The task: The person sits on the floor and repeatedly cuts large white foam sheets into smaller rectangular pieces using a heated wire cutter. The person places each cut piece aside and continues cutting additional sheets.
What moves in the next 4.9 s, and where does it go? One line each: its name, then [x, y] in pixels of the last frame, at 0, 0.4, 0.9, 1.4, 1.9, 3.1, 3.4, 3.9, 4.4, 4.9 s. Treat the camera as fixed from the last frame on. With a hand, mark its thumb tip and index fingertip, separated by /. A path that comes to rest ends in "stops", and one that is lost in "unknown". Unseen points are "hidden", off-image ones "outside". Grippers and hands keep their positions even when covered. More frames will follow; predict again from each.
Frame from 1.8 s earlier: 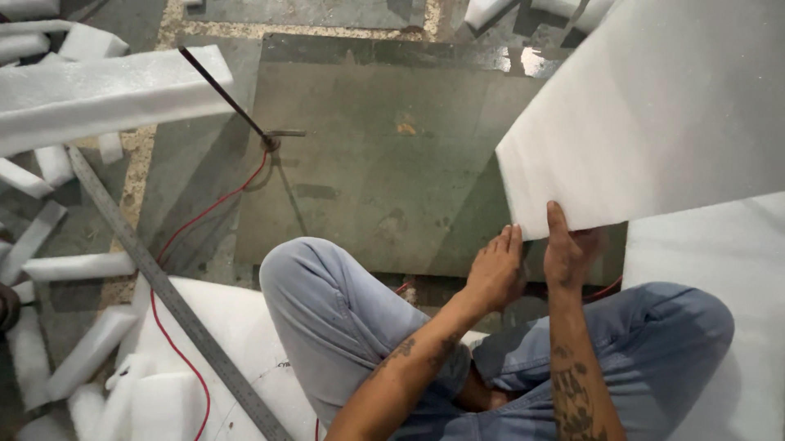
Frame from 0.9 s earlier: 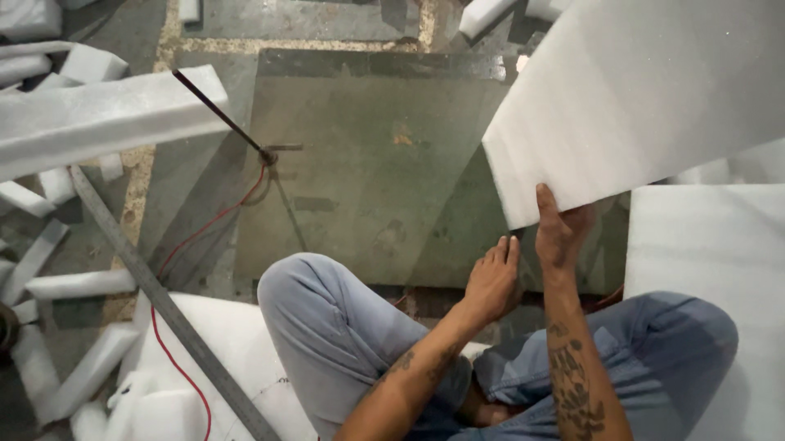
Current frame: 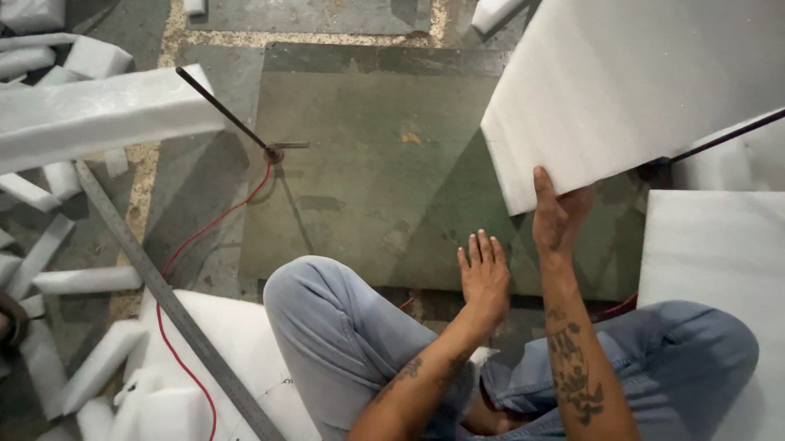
large white foam sheet: [628, 88] [613, 76] [591, 69] [584, 66] [556, 61] [498, 66] [487, 63] [597, 37] outside outside
small rectangular foam piece: hidden hidden hidden hidden hidden hidden hidden hidden [506, 183] outside
left hand: [497, 285]/[492, 236] [499, 281]/[493, 236] [500, 270]/[495, 236] [506, 285]/[499, 238] [508, 285]/[500, 237] [513, 286]/[500, 249] [517, 281]/[505, 243] [482, 212]/[478, 201] [504, 243]/[501, 223] [502, 160]/[450, 124]
right hand: [538, 169]/[563, 157] [533, 156]/[557, 142] [522, 146]/[543, 135] [517, 138]/[536, 128] [503, 123]/[526, 110] [467, 103]/[490, 89] [457, 99]/[486, 81] [566, 100]/[607, 71] [749, 242]/[764, 208] [772, 343]/outside

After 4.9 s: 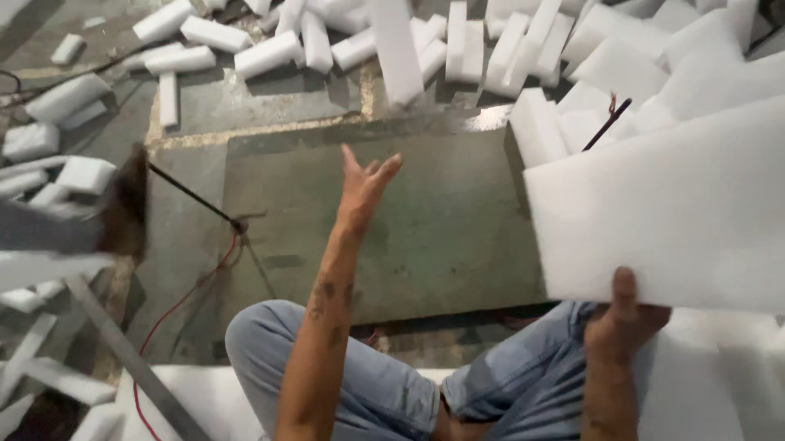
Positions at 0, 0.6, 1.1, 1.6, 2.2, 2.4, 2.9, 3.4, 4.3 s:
large white foam sheet: [669, 211] [627, 238] [608, 184] [591, 162] [557, 141] [550, 137] [534, 133] [524, 129] [506, 125]
left hand: [402, 174]/[366, 156] [462, 299]/[445, 261] [469, 310]/[453, 268] [474, 313]/[456, 264] [467, 310]/[449, 262] [463, 309]/[449, 262] [445, 305]/[437, 264] [446, 299]/[438, 268] [446, 307]/[440, 270]
right hand: [622, 273]/[652, 252] [563, 302]/[607, 290] [505, 286]/[536, 270] [493, 263]/[519, 252] [480, 230]/[507, 218] [478, 223]/[507, 206] [472, 213]/[499, 192] [464, 205]/[494, 189] [453, 195]/[478, 180]

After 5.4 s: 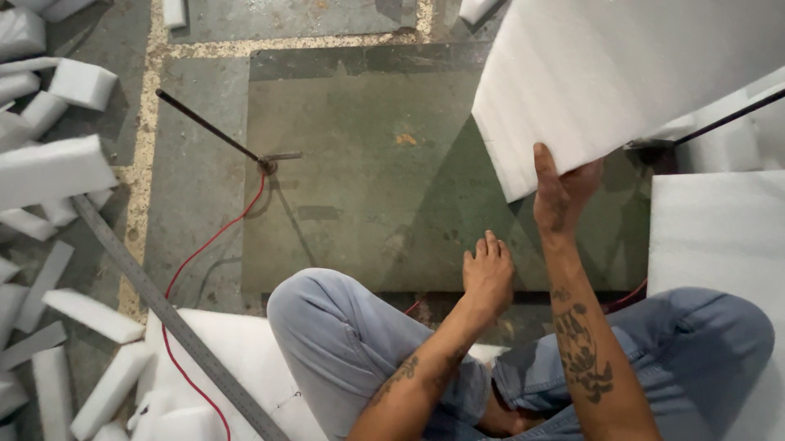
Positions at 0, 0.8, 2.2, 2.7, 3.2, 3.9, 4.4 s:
large white foam sheet: [613, 74] [590, 65] [560, 57] [552, 55] [539, 54] [521, 49] [507, 49]
left hand: [499, 281]/[498, 238] [500, 277]/[498, 238] [516, 196]/[481, 146] [517, 191]/[479, 146] [515, 188]/[474, 144] [507, 186]/[469, 142] [500, 181]/[464, 141]
right hand: [538, 147]/[573, 128] [527, 134]/[554, 121] [504, 119]/[530, 104] [497, 116]/[527, 100] [490, 111]/[520, 96] [483, 101]/[513, 84] [472, 97]/[513, 76]

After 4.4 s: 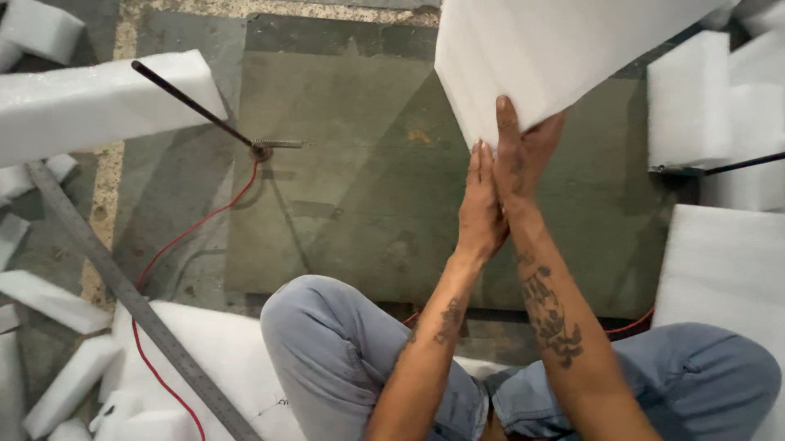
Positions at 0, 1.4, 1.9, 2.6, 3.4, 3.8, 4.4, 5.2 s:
large white foam sheet: [546, 49] [717, 108] outside [750, 251] [712, 220] [714, 199] [690, 168] [642, 141]
small rectangular foam piece: hidden [524, 142] [539, 35] [533, 90] stops
left hand: [514, 192]/[481, 146] [503, 180]/[499, 149] [517, 91]/[465, 52] [631, 245]/[648, 156] [571, 206]/[601, 132] [569, 185]/[592, 113] [555, 157]/[571, 94] [515, 130]/[520, 71]
right hand: [501, 102]/[546, 80] [750, 196]/[753, 156] [723, 353]/[763, 331] [557, 307]/[583, 293] [524, 275]/[543, 264] [527, 262]/[543, 248] [523, 241]/[544, 226] [525, 227]/[532, 203]

